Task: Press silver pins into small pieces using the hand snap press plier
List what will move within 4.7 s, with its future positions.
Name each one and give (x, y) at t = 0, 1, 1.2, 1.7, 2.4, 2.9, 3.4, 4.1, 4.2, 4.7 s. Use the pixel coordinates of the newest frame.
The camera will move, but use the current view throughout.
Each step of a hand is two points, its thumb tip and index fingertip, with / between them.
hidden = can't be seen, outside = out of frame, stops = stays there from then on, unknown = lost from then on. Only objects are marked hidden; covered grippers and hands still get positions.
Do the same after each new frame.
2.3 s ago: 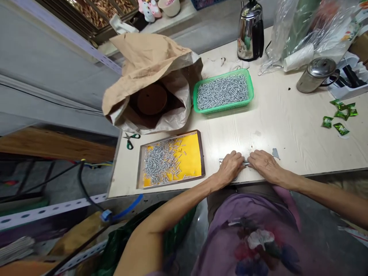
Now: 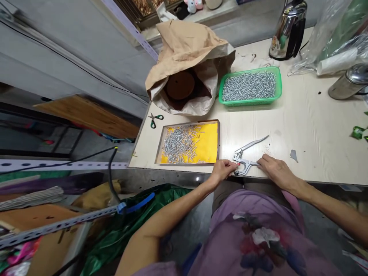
silver snap press plier: (244, 159) (246, 154) (246, 154) (251, 151) (256, 150) (247, 148) (240, 158) (243, 153) stops
left hand: (240, 164)/(237, 168) (240, 162)/(239, 166) (241, 162)/(239, 166) (247, 158)/(246, 152) (256, 153)/(255, 153) (255, 158)/(260, 154) (257, 171)/(266, 167) (197, 140)/(200, 143) (196, 141)/(200, 144) (235, 155)/(235, 158)
right hand: (259, 164)/(259, 168) (257, 159)/(252, 137) (256, 157)/(250, 136) (259, 154)/(258, 145) (256, 149)/(258, 152) (260, 149)/(259, 144) (240, 155)/(242, 158) (239, 99)/(238, 99) (242, 85)/(239, 81) (257, 157)/(254, 156)

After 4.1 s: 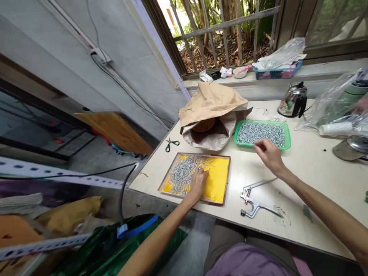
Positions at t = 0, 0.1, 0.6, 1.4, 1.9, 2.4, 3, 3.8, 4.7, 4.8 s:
silver snap press plier: (253, 200) (253, 200) (253, 200) (254, 201) (253, 200) (265, 201) (266, 210) (254, 199) (252, 193) (251, 193)
left hand: (206, 174)/(208, 177) (204, 175)/(207, 178) (243, 200)/(243, 203) (246, 208)/(242, 212) (243, 206)/(240, 212) (261, 207)/(267, 192) (263, 211)/(263, 206) (274, 261)/(273, 247) (213, 165)/(214, 168) (219, 171)/(220, 173)
right hand: (254, 147)/(253, 146) (257, 136)/(254, 132) (267, 207)/(263, 205) (268, 210)/(267, 205) (266, 205)/(263, 187) (267, 208)/(266, 190) (270, 208)/(268, 208) (241, 213)/(244, 217) (247, 199)/(246, 202) (246, 198)/(246, 203)

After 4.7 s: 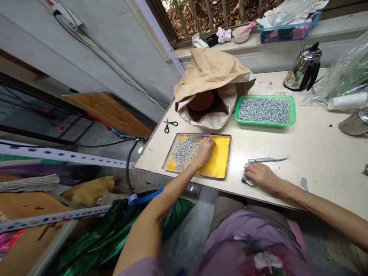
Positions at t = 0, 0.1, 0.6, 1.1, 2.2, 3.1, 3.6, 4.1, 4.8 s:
silver snap press plier: (252, 167) (252, 167) (251, 166) (256, 174) (258, 171) (255, 172) (267, 170) (270, 174) (251, 176)
left hand: (214, 143)/(215, 146) (220, 147)/(221, 150) (248, 193)/(251, 193) (250, 189)/(252, 191) (251, 179)/(245, 183) (249, 182)/(245, 186) (266, 178)/(269, 164) (267, 178)/(269, 171) (284, 203)/(282, 183)
right hand: (247, 172)/(246, 175) (246, 172)/(246, 176) (241, 173)/(240, 170) (267, 115)/(263, 116) (273, 177)/(273, 182) (270, 179)/(266, 160) (271, 178)/(268, 164) (271, 176)/(272, 171) (251, 180)/(253, 181)

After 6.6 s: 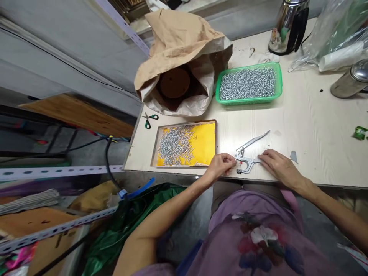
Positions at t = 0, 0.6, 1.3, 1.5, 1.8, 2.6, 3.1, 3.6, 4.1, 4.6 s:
silver snap press plier: (247, 157) (248, 158) (248, 157) (248, 157) (257, 156) (262, 161) (245, 161) (243, 162) (243, 167) (241, 163)
left hand: (236, 160)/(234, 162) (241, 165)/(239, 169) (243, 164)/(239, 169) (240, 165)/(238, 169) (253, 164)/(255, 153) (260, 164)/(258, 161) (269, 184)/(272, 169) (258, 191)/(262, 184) (192, 132)/(193, 134) (187, 133)/(191, 134)
right hand: (262, 161)/(257, 160) (269, 163)/(258, 162) (258, 163)/(254, 140) (259, 161)/(258, 146) (260, 160)/(260, 151) (267, 161)/(265, 165) (265, 146)/(266, 146) (237, 168)/(239, 172) (243, 95)/(242, 95) (252, 148)/(247, 146)

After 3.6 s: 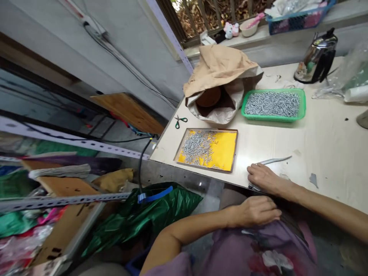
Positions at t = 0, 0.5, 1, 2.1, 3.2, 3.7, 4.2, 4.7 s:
silver snap press plier: (258, 173) (259, 177) (257, 173) (262, 175) (261, 175) (262, 175) (272, 176) (276, 177)
left hand: (270, 206)/(275, 200) (213, 138)/(214, 140) (209, 137)/(212, 139) (253, 182)/(249, 185) (254, 185)/(249, 184) (254, 183)/(247, 185) (272, 184)/(277, 170) (275, 181)/(272, 175)
right hand: (251, 178)/(252, 183) (269, 112)/(267, 113) (270, 160)/(264, 158) (278, 184)/(271, 183) (272, 185)/(271, 161) (275, 182)/(269, 164) (275, 183)/(273, 162) (278, 179)/(278, 177)

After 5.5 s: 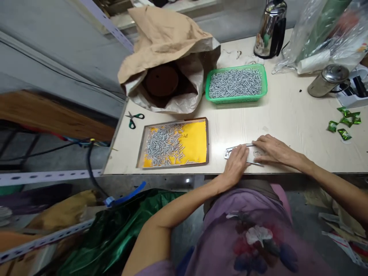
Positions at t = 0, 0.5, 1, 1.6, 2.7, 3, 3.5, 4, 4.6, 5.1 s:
silver snap press plier: (244, 153) (233, 159) (230, 158) (230, 158) (231, 160) (236, 157) (236, 154) (236, 154) (236, 154) (246, 153)
left hand: (251, 162)/(252, 150) (265, 181)/(263, 163) (236, 161)/(241, 157) (179, 129)/(182, 132) (218, 156)/(216, 158) (230, 162)/(228, 166) (233, 164)/(230, 167) (233, 164)/(229, 167) (231, 162)/(228, 165) (245, 159)/(245, 147)
right hand: (253, 155)/(252, 147) (239, 148)/(238, 150) (219, 136)/(217, 140) (229, 95)/(228, 96) (226, 143)/(221, 142) (251, 164)/(247, 163) (252, 154)/(251, 159) (247, 158)/(239, 138) (246, 155)/(245, 147) (251, 158)/(251, 148)

